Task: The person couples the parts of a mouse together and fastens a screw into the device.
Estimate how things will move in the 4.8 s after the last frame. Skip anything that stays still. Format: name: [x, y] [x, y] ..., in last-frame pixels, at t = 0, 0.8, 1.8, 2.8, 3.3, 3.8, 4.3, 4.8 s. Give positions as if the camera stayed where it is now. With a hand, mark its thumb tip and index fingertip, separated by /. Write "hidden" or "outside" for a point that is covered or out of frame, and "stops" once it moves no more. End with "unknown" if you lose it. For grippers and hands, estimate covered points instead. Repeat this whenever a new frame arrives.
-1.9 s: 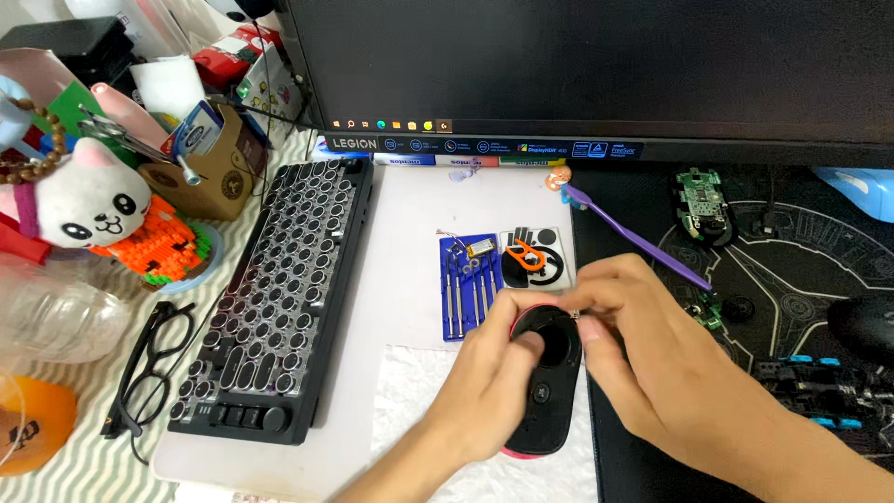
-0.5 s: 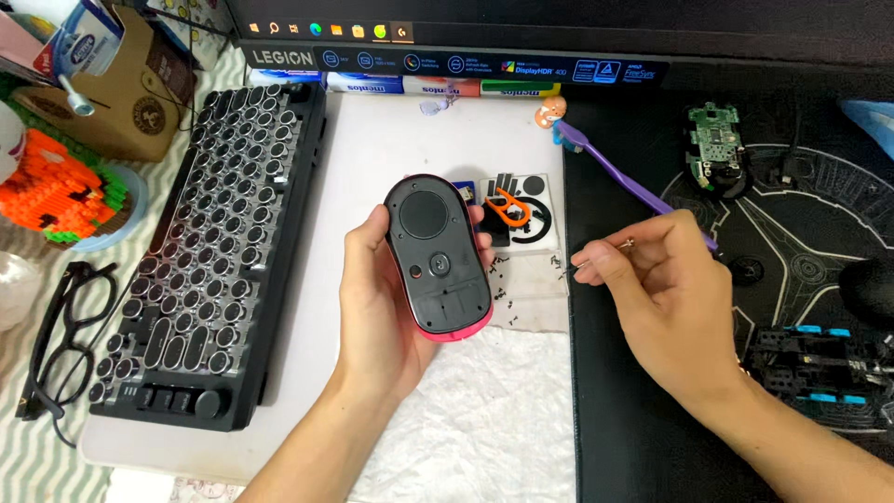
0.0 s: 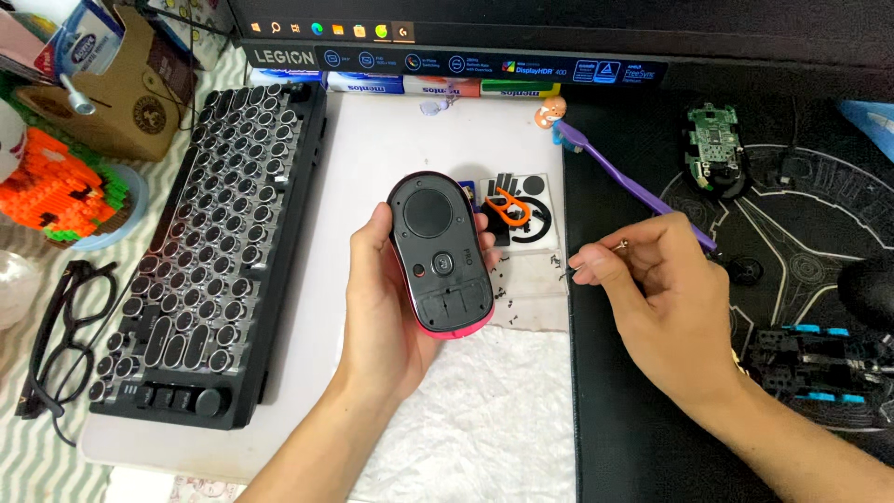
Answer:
pink and black computer mouse: [440, 256] [494, 276] [517, 289] [516, 289] [515, 288] [516, 287] [517, 285] [509, 283]
small silver screwdriver: [598, 258] [648, 292] [594, 325] [589, 320] [582, 318] [583, 327] [580, 325] [560, 327]
left hand: [386, 209]/[464, 200] [436, 226]/[530, 228] [474, 265]/[518, 236] [483, 295]/[513, 248] [483, 303]/[513, 238] [484, 302]/[516, 239] [482, 300]/[514, 225] [482, 290]/[512, 220]
right hand: [592, 250]/[611, 252] [649, 270]/[686, 281] [584, 328]/[620, 314] [579, 307]/[614, 309] [570, 317]/[585, 303] [563, 316]/[587, 334] [580, 335]/[570, 319] [562, 329]/[632, 365]

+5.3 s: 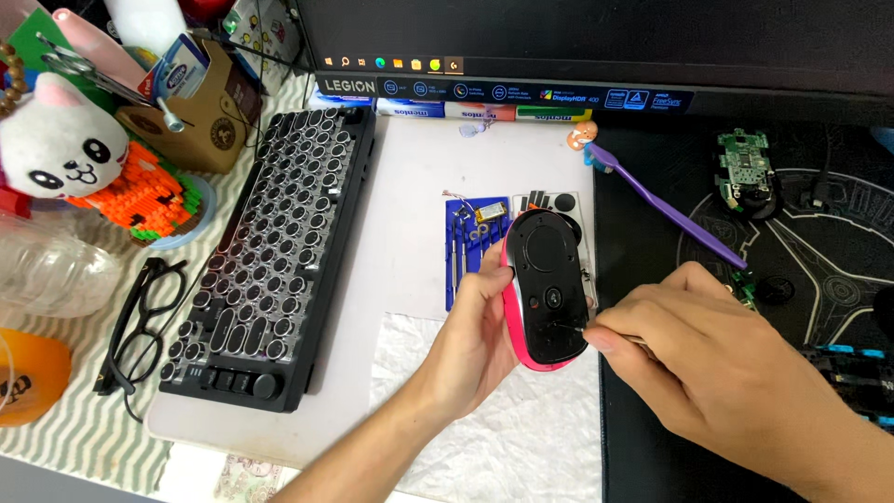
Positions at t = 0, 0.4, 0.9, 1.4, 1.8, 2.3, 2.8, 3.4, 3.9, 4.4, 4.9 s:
pink and black computer mouse: [546, 289] [540, 285] [528, 273] [522, 279] [507, 278] [519, 278] [512, 278] [494, 272] stops
small silver screwdriver: [609, 334] [580, 322] [573, 316] [561, 308] [587, 310] [549, 305] [543, 315] hidden hidden [656, 260] [640, 264]
left hand: [509, 270]/[550, 246] [500, 250]/[539, 221] [489, 245]/[525, 217] [461, 233]/[565, 236] [464, 223]/[544, 234] [462, 231]/[555, 235] [460, 230]/[553, 246] [440, 231]/[524, 232] [441, 231]/[534, 236] [436, 224]/[539, 231] [436, 225]/[532, 222]
right hand: [596, 346]/[600, 338] [586, 333]/[641, 359] [581, 341]/[584, 318] [582, 343]/[538, 310] [571, 316]/[536, 313] [540, 312]/[527, 299] [521, 332]/[529, 314] [506, 305]/[551, 329] [523, 312]/[536, 300] [634, 251]/[644, 271] [617, 262]/[627, 263]

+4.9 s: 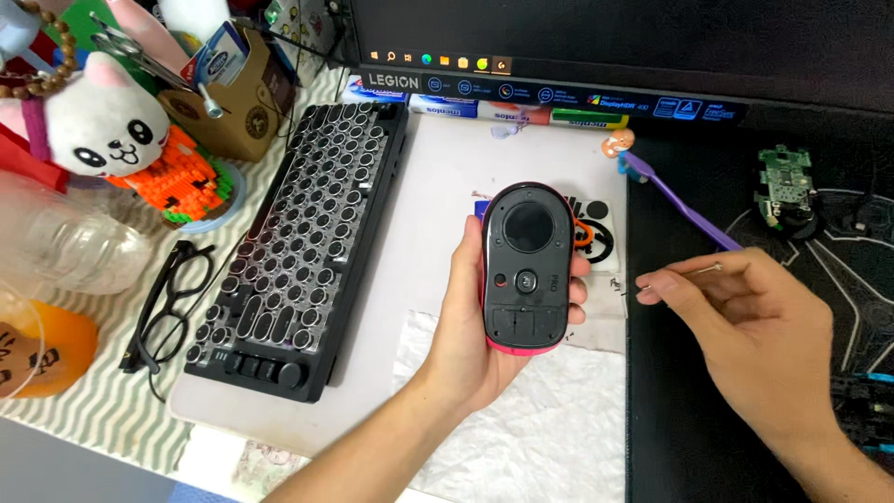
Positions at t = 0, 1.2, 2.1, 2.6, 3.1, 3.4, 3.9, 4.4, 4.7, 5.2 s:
pink and black computer mouse: [527, 268] [526, 242] [560, 270] [562, 272] [560, 267] [557, 267] [563, 273] [558, 270] [554, 269] [549, 265]
small silver screwdriver: [680, 277] [656, 281] [696, 317] [691, 324] [684, 321] [678, 329] [627, 320] [642, 318] [634, 321] [633, 315]
left hand: [474, 224]/[572, 227] [469, 221]/[537, 198] [566, 322]/[570, 235] [585, 325]/[583, 246] [608, 334]/[579, 247] [605, 340]/[568, 246] [608, 349]/[574, 249] [608, 345]/[561, 242] [604, 341]/[560, 244] [603, 330]/[553, 240]
right hand: [656, 273]/[666, 275] [646, 282]/[648, 278] [675, 308]/[680, 308] [661, 315]/[667, 314] [662, 308]/[665, 312] [657, 316]/[664, 320] [636, 318]/[670, 344] [668, 325]/[650, 325] [654, 329]/[706, 371] [648, 330]/[635, 321]

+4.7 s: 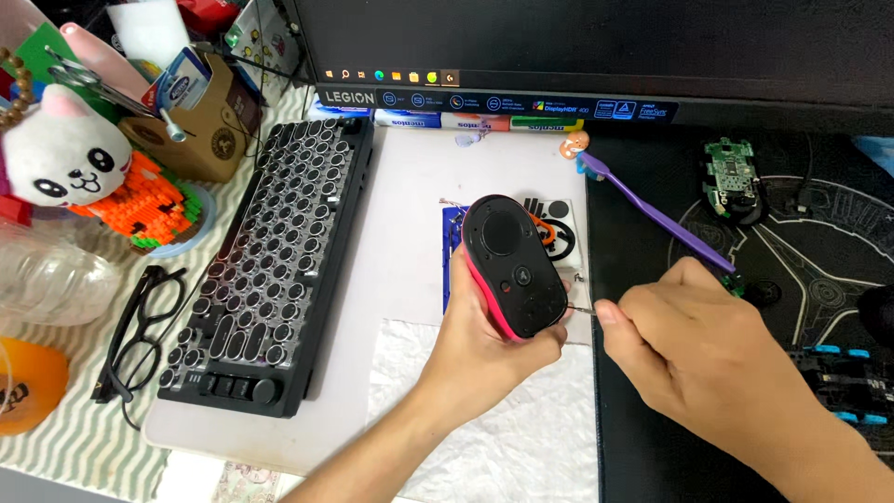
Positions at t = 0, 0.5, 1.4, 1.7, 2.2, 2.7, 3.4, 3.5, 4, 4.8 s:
pink and black computer mouse: [513, 267] [507, 264] [512, 268] [507, 269] [511, 271] [510, 270] [479, 227] [482, 232] [502, 259] [548, 299]
small silver screwdriver: [588, 310] [586, 305] [593, 313] [607, 320] [602, 330] [585, 328] [638, 260] [636, 259] [617, 266] [709, 283]
left hand: [563, 332]/[516, 243] [561, 321]/[509, 239] [528, 315]/[516, 239] [456, 248]/[545, 244] [455, 247]/[549, 253] [455, 251]/[538, 247] [488, 244]/[477, 222] [505, 263]/[460, 213] [488, 268]/[454, 267] [536, 300]/[555, 249]
right hand: [606, 316]/[655, 352] [600, 318]/[589, 311] [590, 324]/[588, 317] [593, 323]/[594, 328] [583, 337]/[593, 330] [577, 329]/[599, 347] [616, 264]/[621, 266] [614, 262]/[623, 265] [599, 268]/[610, 273] [699, 276]/[709, 291]

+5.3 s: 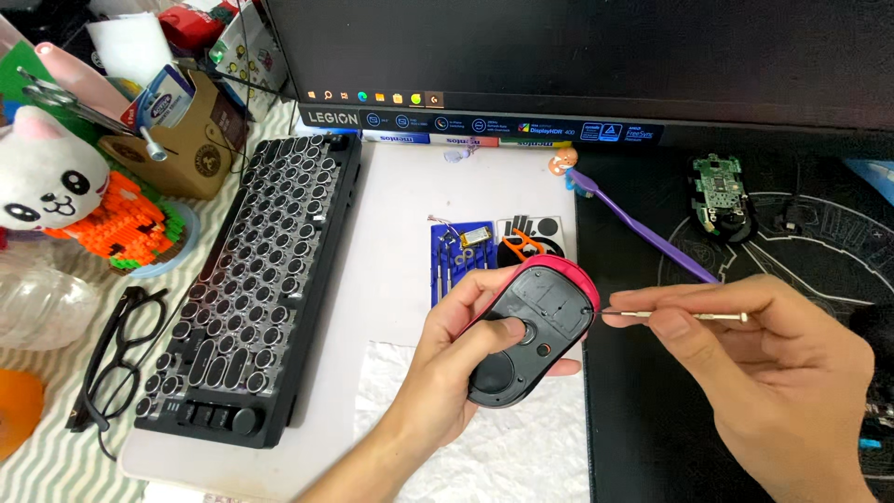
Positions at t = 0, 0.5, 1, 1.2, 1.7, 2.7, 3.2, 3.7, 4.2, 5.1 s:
small silver screwdriver: [676, 314] [665, 314] [661, 318] [659, 321] [659, 317] [658, 302] [651, 324] [594, 308] stops
left hand: [520, 328]/[535, 282] [517, 329]/[535, 284] [527, 328]/[536, 287] [525, 325]/[534, 287] [527, 328]/[533, 284] [533, 330]/[534, 292] [534, 327]/[530, 288] [545, 328]/[532, 281] [534, 321]/[525, 275] [541, 332]/[526, 279]
right hand: [662, 308]/[655, 313] [654, 308]/[646, 310] [643, 312]/[646, 316] [643, 316]/[642, 321] [644, 309]/[646, 317] [647, 292]/[650, 311] [628, 305]/[629, 307] [604, 316]/[649, 365] [606, 317]/[615, 325] [605, 307]/[635, 339]

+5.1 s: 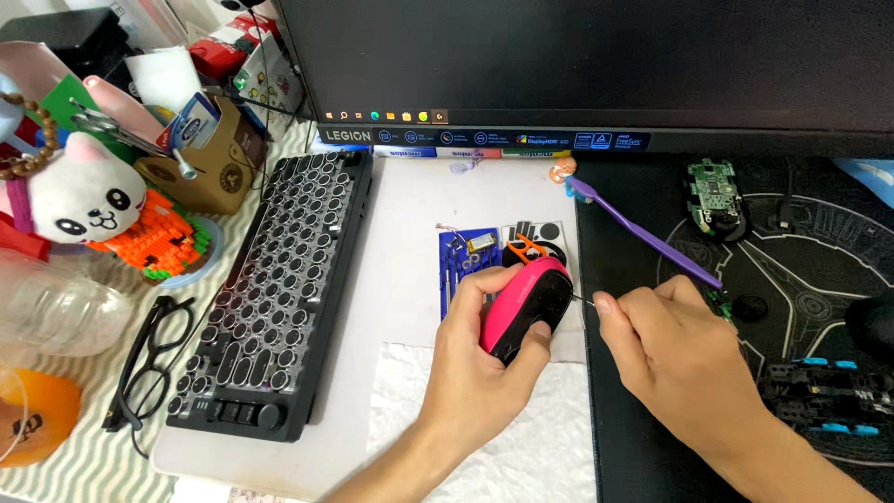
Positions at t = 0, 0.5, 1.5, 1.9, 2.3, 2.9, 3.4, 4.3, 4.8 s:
pink and black computer mouse: [527, 310] [529, 310] [531, 311] [533, 312] [535, 313] [542, 316] [477, 283] [427, 269] [428, 267]
small silver screwdriver: [590, 302] [589, 301] [593, 305] [595, 308] [598, 308] [616, 316] [638, 293] [632, 305] [629, 311]
small orange-handled scissors: [528, 249] [528, 249] [528, 249] [528, 249] [528, 249] [528, 249] [528, 249] [525, 247] [594, 246]
left hand: [541, 326]/[527, 278] [544, 327]/[527, 279] [548, 331]/[535, 264] [551, 334]/[538, 265] [557, 333]/[541, 265] [567, 340]/[551, 265] [434, 254]/[478, 226] [423, 237]/[426, 220] [422, 236]/[425, 223]
right hand: [603, 304]/[633, 333] [605, 304]/[638, 339] [599, 317]/[604, 325] [602, 319]/[605, 324] [606, 320]/[609, 329] [611, 313]/[601, 339] [639, 305]/[625, 311] [530, 267]/[522, 237] [599, 264]/[598, 240]

